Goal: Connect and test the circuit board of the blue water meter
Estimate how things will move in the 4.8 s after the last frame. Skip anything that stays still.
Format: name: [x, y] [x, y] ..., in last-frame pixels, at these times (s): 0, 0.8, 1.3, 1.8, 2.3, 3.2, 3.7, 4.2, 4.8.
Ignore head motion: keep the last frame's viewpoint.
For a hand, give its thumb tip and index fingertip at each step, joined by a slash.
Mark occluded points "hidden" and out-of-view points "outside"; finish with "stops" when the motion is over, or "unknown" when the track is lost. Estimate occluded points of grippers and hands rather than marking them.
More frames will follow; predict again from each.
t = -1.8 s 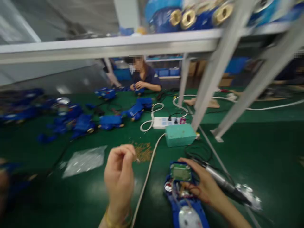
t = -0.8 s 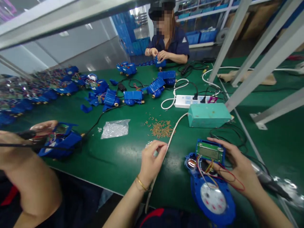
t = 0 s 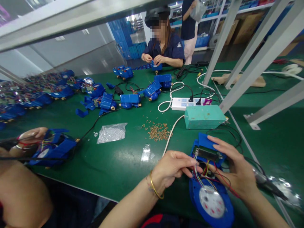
left hand: [199, 162]/[197, 167] [203, 162]/[199, 168] [203, 161]/[198, 167] [203, 161]/[196, 165] [203, 159]/[192, 159] [203, 172]/[201, 145] [198, 167]/[200, 146] [198, 167]/[198, 146] [199, 174]/[195, 147]

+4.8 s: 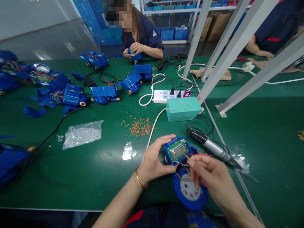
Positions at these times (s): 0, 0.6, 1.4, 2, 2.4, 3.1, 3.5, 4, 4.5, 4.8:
left hand: [179, 167]/[174, 141] [181, 167]/[173, 143] [180, 172]/[178, 143] [188, 174]/[184, 146] [188, 172]/[181, 148] [191, 173]/[183, 149] [188, 170]/[182, 148] [188, 168]/[179, 146] [193, 175]/[183, 148] [193, 174]/[184, 148]
right hand: [188, 159]/[188, 170] [186, 158]/[189, 176] [187, 165]/[185, 169] [190, 169]/[188, 176] [191, 187]/[187, 180] [203, 166]/[201, 162] [201, 156]/[200, 162] [196, 156]/[193, 161] [189, 161]/[189, 168] [189, 181]/[186, 169]

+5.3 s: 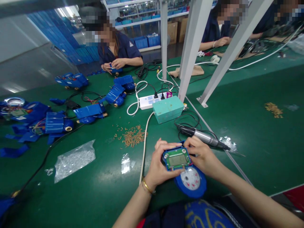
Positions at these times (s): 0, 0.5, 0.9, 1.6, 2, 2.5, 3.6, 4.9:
left hand: [187, 171]/[177, 150] [186, 169]/[179, 147] [188, 162]/[176, 145] [190, 163]/[178, 145] [187, 160]/[176, 144] stops
right hand: [183, 151]/[186, 160] [185, 154]/[184, 161] [189, 155]/[186, 159] [186, 155]/[178, 154] [195, 160]/[189, 155] [188, 149]/[186, 153] [192, 156]/[195, 157] [190, 155]/[194, 155]

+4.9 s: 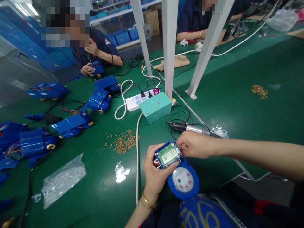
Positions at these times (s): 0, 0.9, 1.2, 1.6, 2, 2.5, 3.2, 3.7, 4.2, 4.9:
blue water meter with green LCD circuit board: [176, 168] [177, 168] [177, 167] [178, 167] [181, 170] [181, 173] [180, 171] [177, 172] [177, 170] [176, 169]
left hand: [178, 161]/[166, 146] [178, 160]/[166, 146] [179, 161]/[166, 146] [179, 160]/[168, 146] [186, 165]/[171, 148] [185, 179]/[173, 149] [180, 173]/[171, 149] [177, 171]/[167, 149] [177, 172]/[165, 148] [175, 167]/[165, 145]
right hand: [183, 154]/[187, 155] [186, 154]/[179, 148] [186, 153]/[176, 154] [186, 159]/[180, 145] [183, 156]/[182, 143] [183, 157]/[186, 145] [184, 160]/[186, 145] [177, 165]/[176, 142] [179, 160]/[177, 142] [177, 152]/[184, 159]

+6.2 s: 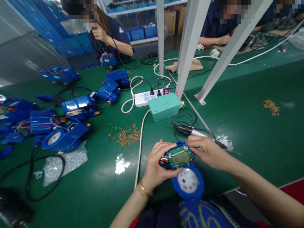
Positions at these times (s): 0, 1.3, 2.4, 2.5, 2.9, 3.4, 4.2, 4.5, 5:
right hand: [187, 147]/[189, 157] [190, 169]/[190, 171] [184, 165]/[185, 167] [184, 164]/[185, 168] [190, 167]/[193, 165] [187, 167]/[187, 168] [188, 164]/[193, 171] [185, 170]/[187, 165] [183, 165]/[186, 170]

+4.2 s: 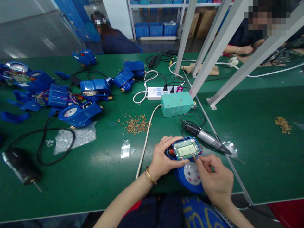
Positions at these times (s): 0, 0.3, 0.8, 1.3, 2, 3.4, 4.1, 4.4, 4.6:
right hand: [195, 156]/[198, 164] [192, 161]/[194, 157] [190, 157]/[191, 162] [192, 158]/[195, 162] [196, 159]/[196, 160] [194, 157]/[196, 159] [188, 154]/[187, 153] [187, 153]/[185, 150] [186, 152]/[185, 149]

